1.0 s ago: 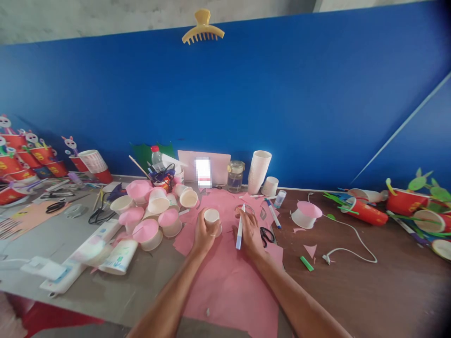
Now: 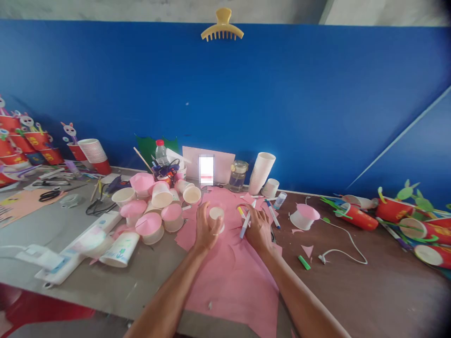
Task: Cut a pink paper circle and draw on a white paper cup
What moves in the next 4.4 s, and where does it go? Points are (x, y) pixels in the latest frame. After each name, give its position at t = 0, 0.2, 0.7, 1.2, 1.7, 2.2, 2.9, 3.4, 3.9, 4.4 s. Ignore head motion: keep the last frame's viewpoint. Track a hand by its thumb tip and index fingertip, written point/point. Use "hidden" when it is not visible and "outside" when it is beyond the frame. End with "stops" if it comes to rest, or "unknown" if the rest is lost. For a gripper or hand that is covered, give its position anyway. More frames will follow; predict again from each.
white marker with blue-grey end: (247, 222) (252, 221) (250, 220) (260, 220) (301, 265) (267, 247) (267, 262) (262, 258) (257, 253) (259, 254)
green marker cap: (304, 263) (304, 263) (304, 263) (287, 252) (270, 241) (251, 229) (225, 216) (227, 218) (232, 223) (235, 224)
left hand: (219, 216)/(211, 203) (218, 217)/(220, 210) (224, 222)/(229, 223) (227, 226)/(235, 224) (229, 231)/(241, 227) (240, 230)/(243, 227) (224, 214)/(224, 211) (224, 214)/(226, 212) (228, 218)/(232, 217) (234, 227)/(238, 220)
right hand: (248, 219)/(245, 207) (249, 216)/(249, 204) (247, 217)/(247, 205) (255, 216)/(254, 197) (311, 265)/(294, 246) (250, 230)/(251, 218) (239, 261)/(231, 242) (239, 246)/(231, 237) (238, 243)/(231, 234) (239, 241)/(232, 225)

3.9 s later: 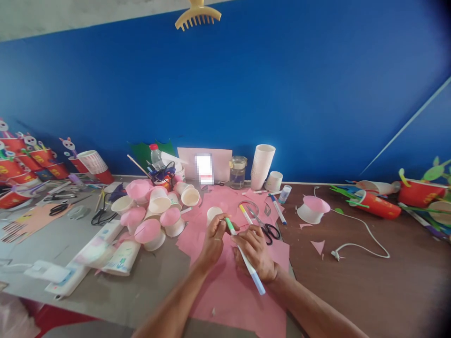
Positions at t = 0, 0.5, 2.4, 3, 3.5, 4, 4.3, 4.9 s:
small white paper cup: (214, 215) (214, 215) (221, 220) (221, 220) (219, 214) stops
white marker with blue-grey end: (249, 266) (250, 267) (240, 225) stops
green marker cap: (230, 225) (233, 226) (239, 214) stops
glue stick with teal base: (284, 194) (284, 194) (284, 194) (286, 189) (243, 245) (237, 233) stops
left hand: (226, 221)/(231, 218) (232, 230)/(237, 221) (229, 226)/(219, 209) (229, 225)/(214, 206) (237, 242)/(237, 227) (231, 229)/(229, 225) stops
right hand: (238, 247)/(229, 237) (239, 244)/(229, 228) unknown

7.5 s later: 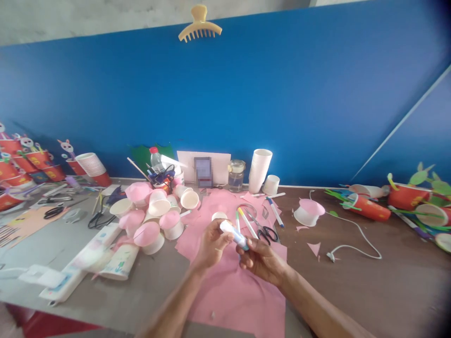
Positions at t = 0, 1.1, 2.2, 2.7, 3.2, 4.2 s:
small white paper cup: (218, 216) (218, 216) (226, 231) (229, 231) (230, 231) hidden
glue stick with teal base: (235, 235) (235, 236) (264, 216) (264, 220) (258, 225) (257, 224)
left hand: (234, 233)/(231, 229) (235, 233)/(233, 232) (228, 232)/(225, 216) (238, 241)/(232, 220) (239, 244)/(233, 223) unknown
right hand: (248, 238)/(242, 248) (255, 235)/(240, 240) (279, 216)/(277, 225) (279, 216)/(276, 224) (268, 227)/(266, 219) (268, 223)/(264, 219)

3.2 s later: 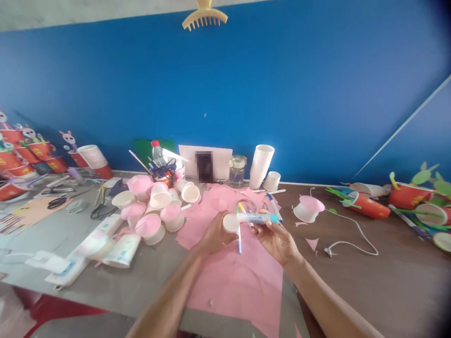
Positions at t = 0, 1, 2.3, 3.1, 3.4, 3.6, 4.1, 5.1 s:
right hand: (267, 221)/(266, 213) (268, 217)/(264, 213) (271, 207)/(269, 214) stops

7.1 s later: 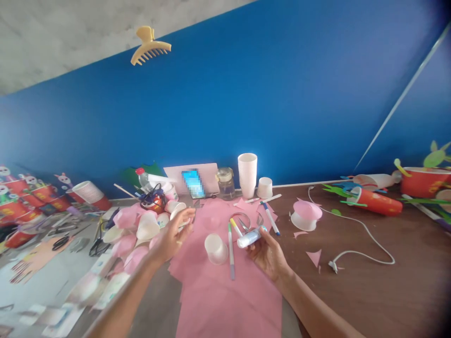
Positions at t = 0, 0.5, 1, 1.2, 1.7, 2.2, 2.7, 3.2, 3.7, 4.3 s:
left hand: (191, 225)/(194, 211) (201, 220)/(202, 211) (203, 202)/(204, 198) (203, 201)/(203, 198) (201, 201)/(201, 198) (203, 206)/(205, 205) (206, 205)/(206, 204) (200, 202)/(199, 200) (201, 201)/(201, 199) (204, 207)/(204, 206)

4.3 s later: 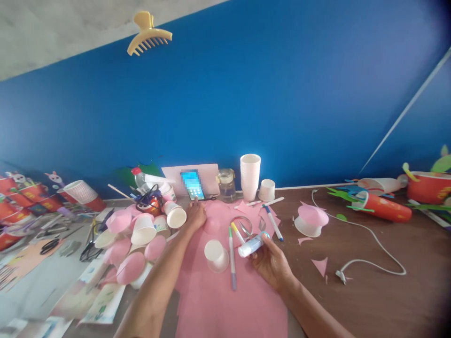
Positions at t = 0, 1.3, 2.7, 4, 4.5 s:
glue stick with teal base: (252, 246) (251, 246) (251, 241) (223, 238) (219, 243)
left hand: (203, 209)/(203, 208) (205, 207)/(207, 206) (229, 266)/(220, 237) (230, 275)/(226, 248) (230, 275)/(230, 257)
right hand: (262, 234)/(259, 241) (261, 234)/(258, 239) (265, 235)/(259, 238) (216, 244)/(221, 243) (213, 250)/(219, 251)

